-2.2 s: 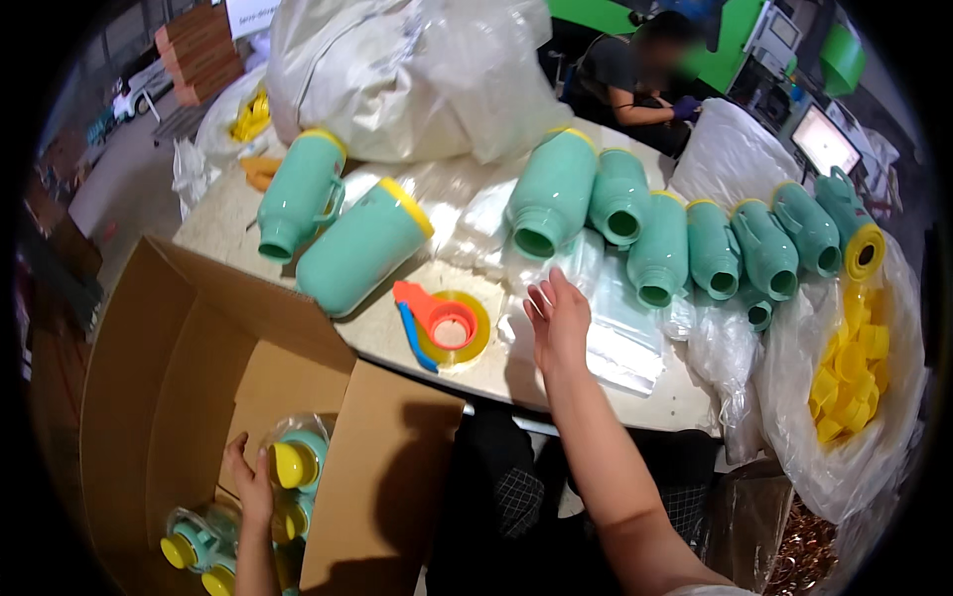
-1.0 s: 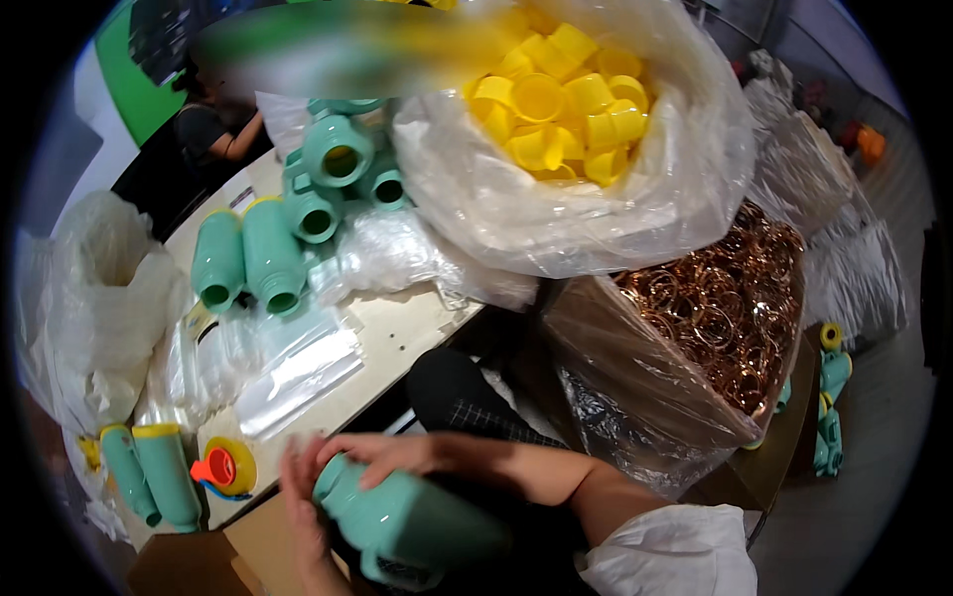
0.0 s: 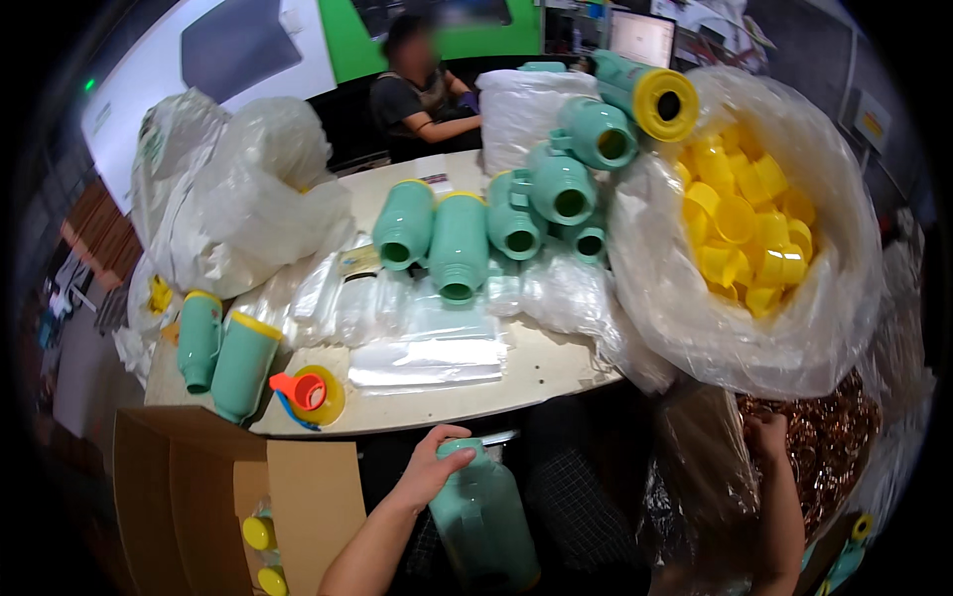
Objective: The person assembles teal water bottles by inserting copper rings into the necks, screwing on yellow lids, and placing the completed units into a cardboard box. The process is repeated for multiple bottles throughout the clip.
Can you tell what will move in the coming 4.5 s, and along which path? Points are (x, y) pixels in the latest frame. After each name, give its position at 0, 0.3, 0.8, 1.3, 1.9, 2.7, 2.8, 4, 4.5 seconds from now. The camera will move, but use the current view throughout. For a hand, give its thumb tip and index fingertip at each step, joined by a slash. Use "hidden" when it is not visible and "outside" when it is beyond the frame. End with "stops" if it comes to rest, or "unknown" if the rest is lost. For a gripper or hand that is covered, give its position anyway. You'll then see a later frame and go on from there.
teal bottle with yellow base: (484, 514) (480, 515) (491, 507) (479, 511) (483, 519) (471, 473) (471, 470) (539, 504) (527, 508)
copper ring: hidden hidden (692, 421) (475, 476) (480, 500) hidden hidden hidden hidden
left hand: (469, 452)/(466, 434) (464, 450)/(460, 436) (480, 443)/(482, 425) (459, 480)/(451, 443) (445, 495)/(449, 466) (409, 481)/(414, 471) (412, 480)/(418, 469) (473, 539)/(490, 511) (440, 355)/(439, 360)
right hand: (752, 422)/(754, 432) (801, 420)/(798, 431) (703, 413)/(698, 412) (496, 446)/(484, 443) (507, 464)/(500, 455) (484, 553)/(482, 506) (475, 566)/(466, 529) (583, 420)/(554, 401) (510, 429)/(511, 428)

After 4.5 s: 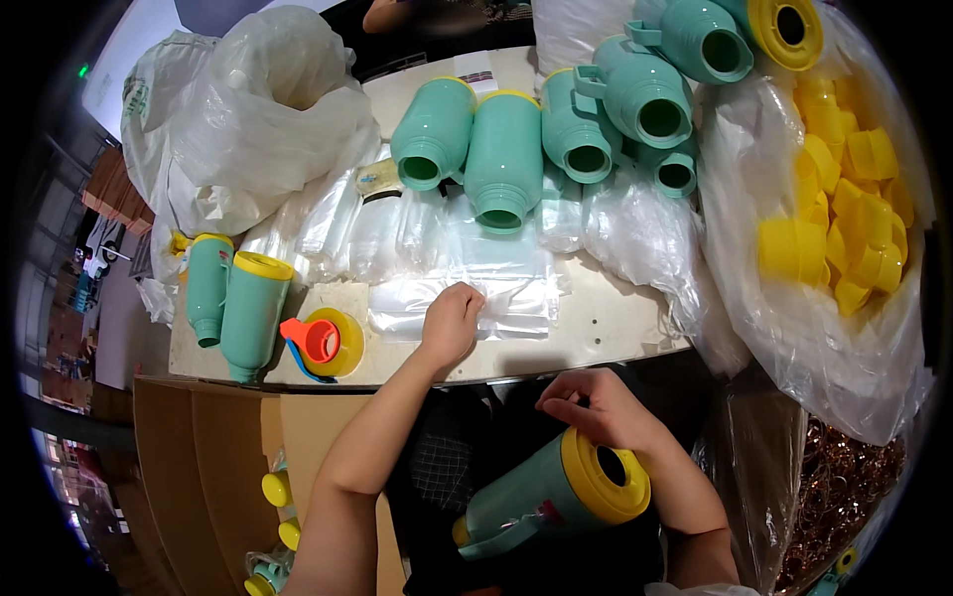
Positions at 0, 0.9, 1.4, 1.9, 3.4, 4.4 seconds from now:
teal bottle with yellow base: (554, 495) (535, 478) (535, 478) (494, 441) (274, 450) (274, 450)
teal bottle with yellow base: (433, 133) (433, 133) (433, 133) (433, 133) (439, 420) (478, 494)
yellow lid: (462, 530) (333, 471) (267, 425) stops
clear plastic bag: (476, 291) (522, 289) (588, 344) (504, 413) hidden hidden
left hand: (473, 292)/(472, 297) (553, 334)/(557, 338) (529, 445)/(529, 419) (456, 527)/(428, 493) (371, 470)/(285, 375) (458, 430)/(471, 397)
right hand: (548, 409)/(549, 404) (550, 354)/(562, 342) (677, 337)/(678, 331) (521, 527)/(529, 484) (427, 418)/(450, 314) (842, 456)/(846, 456)

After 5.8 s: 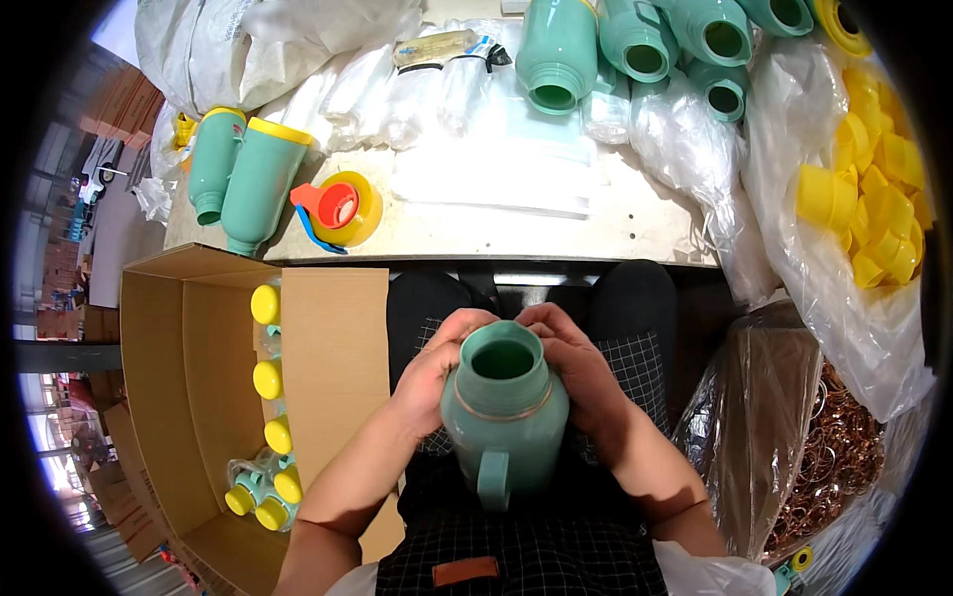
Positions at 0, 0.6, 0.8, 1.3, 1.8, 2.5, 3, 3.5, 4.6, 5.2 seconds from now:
teal bottle with yellow base: (503, 413) (528, 333) (501, 340) (496, 280) (455, 285) (579, 397) (581, 375) (572, 369) (360, 332) (252, 450)
copper ring: (502, 399) (482, 397) (496, 408) (519, 331) (493, 336) hidden hidden hidden hidden hidden
yellow lid: hidden (880, 218) (880, 218) (811, 267) (637, 430) (487, 443) hidden hidden hidden (241, 445)
clear plastic bag: hidden hidden hidden hidden hidden hidden (511, 176) (581, 207) (339, 310) hidden
left hand: (473, 353)/(495, 318) (460, 369)/(491, 356) (457, 375)/(469, 354) (468, 338)/(462, 305) (423, 345)/(418, 313) (512, 348)/(519, 350) (517, 169)/(513, 176) (513, 197)/(534, 210) (381, 434)/(356, 424) (258, 447)/(265, 438)
right hand: (530, 340)/(519, 326) (523, 492)/(529, 460) (798, 232)/(844, 201) (801, 286)/(820, 246) (643, 460)/(643, 343) (623, 359)/(605, 316) (590, 280)/(586, 272) (627, 227)/(624, 232) (450, 454)/(446, 385) (566, 208)/(587, 172)

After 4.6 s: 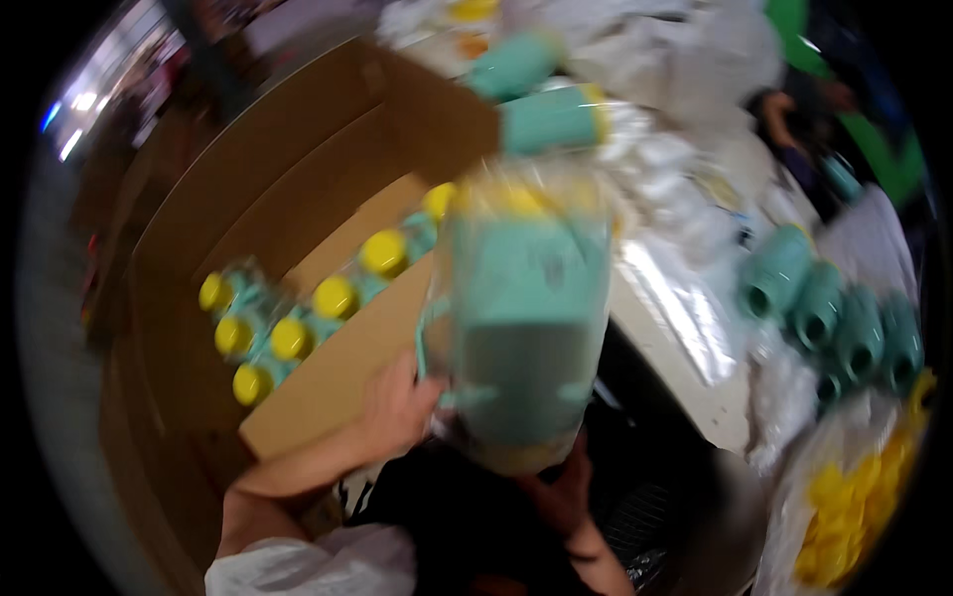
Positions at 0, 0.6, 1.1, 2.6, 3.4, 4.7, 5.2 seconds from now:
teal bottle with yellow base: (521, 320) (285, 298) stops
teal bottle with yellow base: (859, 334) (859, 334) (863, 327) (590, 467) (598, 473) (585, 468) (596, 460)
copper ring: hidden hidden hidden outside (615, 458) (652, 421) (754, 410)
left hand: (447, 404)/(441, 381) (272, 293)/(283, 293) (423, 229)/(422, 193) (636, 412)/(646, 378) (598, 441)/(624, 406) (619, 436)/(630, 401) (629, 438)/(647, 393)
right hand: (507, 468)/(546, 415) (705, 369)/(731, 358) (843, 348)/(865, 344) outside (628, 473)/(646, 476) (638, 462)/(657, 455) (754, 431)/(758, 430)

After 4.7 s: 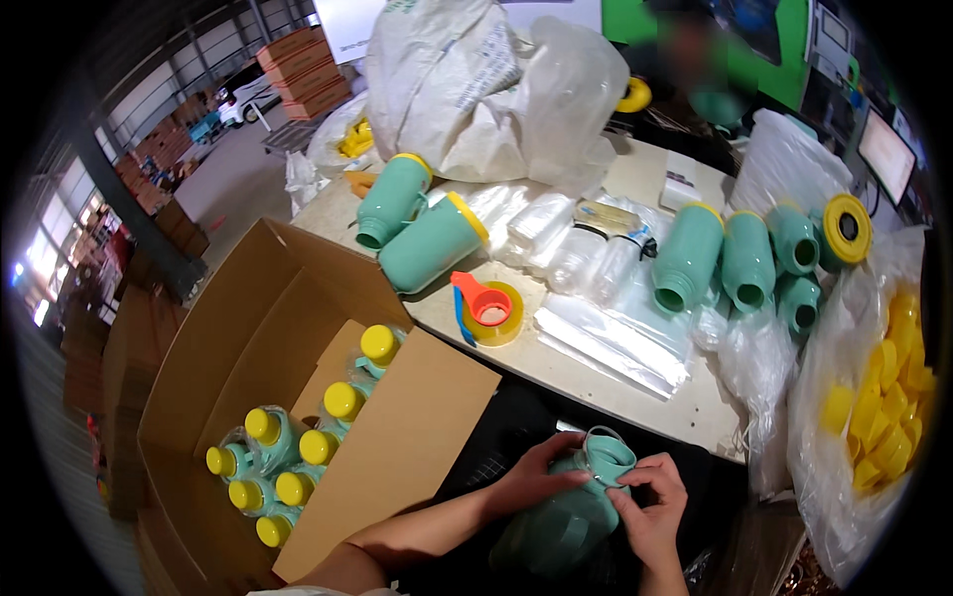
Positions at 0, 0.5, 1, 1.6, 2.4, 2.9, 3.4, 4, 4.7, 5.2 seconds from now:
teal bottle with yellow base: (566, 514) (574, 507) (589, 482) (549, 516) (577, 525) (557, 524) (573, 511) (568, 526) (603, 473) (574, 406)
copper ring: (606, 456) (710, 404) hidden hidden hidden hidden hidden hidden hidden hidden
copper ring: hidden hidden hidden hidden outside (598, 462) (579, 493) (568, 532) (533, 515) (584, 470)
yellow lid: (837, 408) (837, 408) (837, 408) (837, 408) (837, 408) (837, 408) (837, 408) (837, 408) (837, 408) (668, 509)
left hand: (584, 478)/(590, 444) (593, 477)/(602, 432) (603, 466)/(616, 430) (540, 457)/(558, 424) (574, 451)/(590, 422) (537, 444)/(560, 405) (557, 481)/(574, 448) (556, 482)/(580, 472) (548, 481)/(563, 466) (525, 449)/(528, 405)
right hand: (607, 494)/(622, 482) (718, 422)/(723, 419) unknown

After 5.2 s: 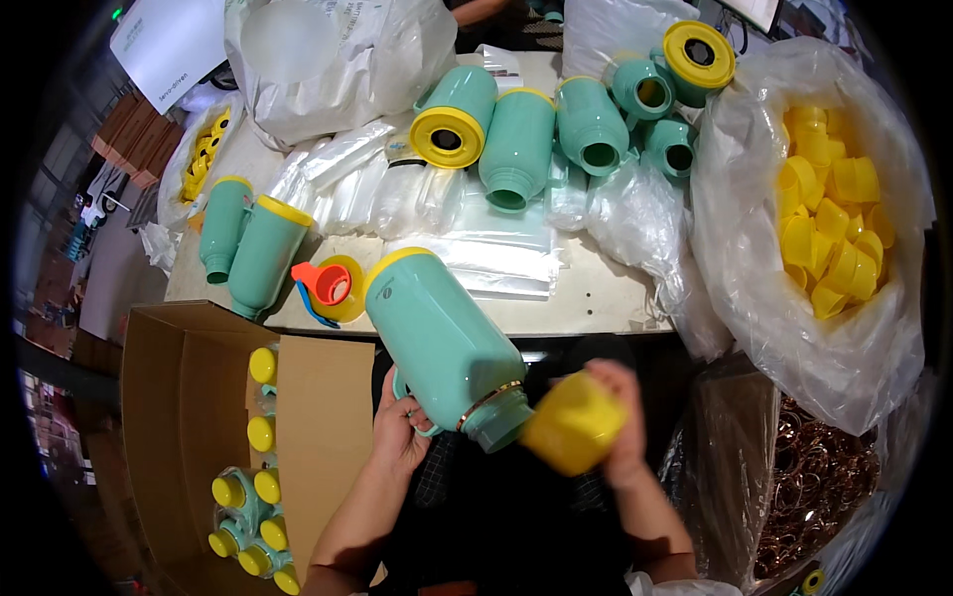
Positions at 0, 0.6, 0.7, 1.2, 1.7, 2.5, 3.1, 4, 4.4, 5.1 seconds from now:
teal bottle with yellow base: (444, 346) (539, 429) (532, 426) (540, 429) (535, 432) (361, 419) (258, 468) hidden hidden hidden
teal bottle with yellow base: (517, 149) (517, 149) (517, 149) (517, 149) (517, 149) (517, 149) (517, 149) (529, 465) (461, 432) (479, 430)
copper ring: hidden hidden hidden hidden hidden hidden hidden hidden (788, 434) (808, 450)
yellow lid: (573, 423) hidden hidden hidden hidden (452, 476) (247, 460) hidden hidden hidden
clear plastic bag: hidden hidden (473, 258) (480, 251) (546, 282) (355, 393) hidden hidden hidden hidden
left hand: (418, 407)/(404, 363) (480, 325)/(477, 328) (492, 278)/(484, 278) (466, 249)/(470, 259) (526, 318)/(530, 331) (384, 480)/(364, 460) (273, 476)/(286, 474) (459, 354)/(486, 317) (432, 388)/(463, 337) (455, 357)/(464, 342)
right hand: (605, 431)/(599, 356) (570, 416)/(557, 358) (565, 416)/(557, 355) (549, 362)/(551, 363) (594, 332)/(605, 339) (442, 494)/(435, 447) (462, 388)/(468, 355) (562, 424)/(562, 363) (795, 436)/(797, 435) (812, 452)/(816, 461)

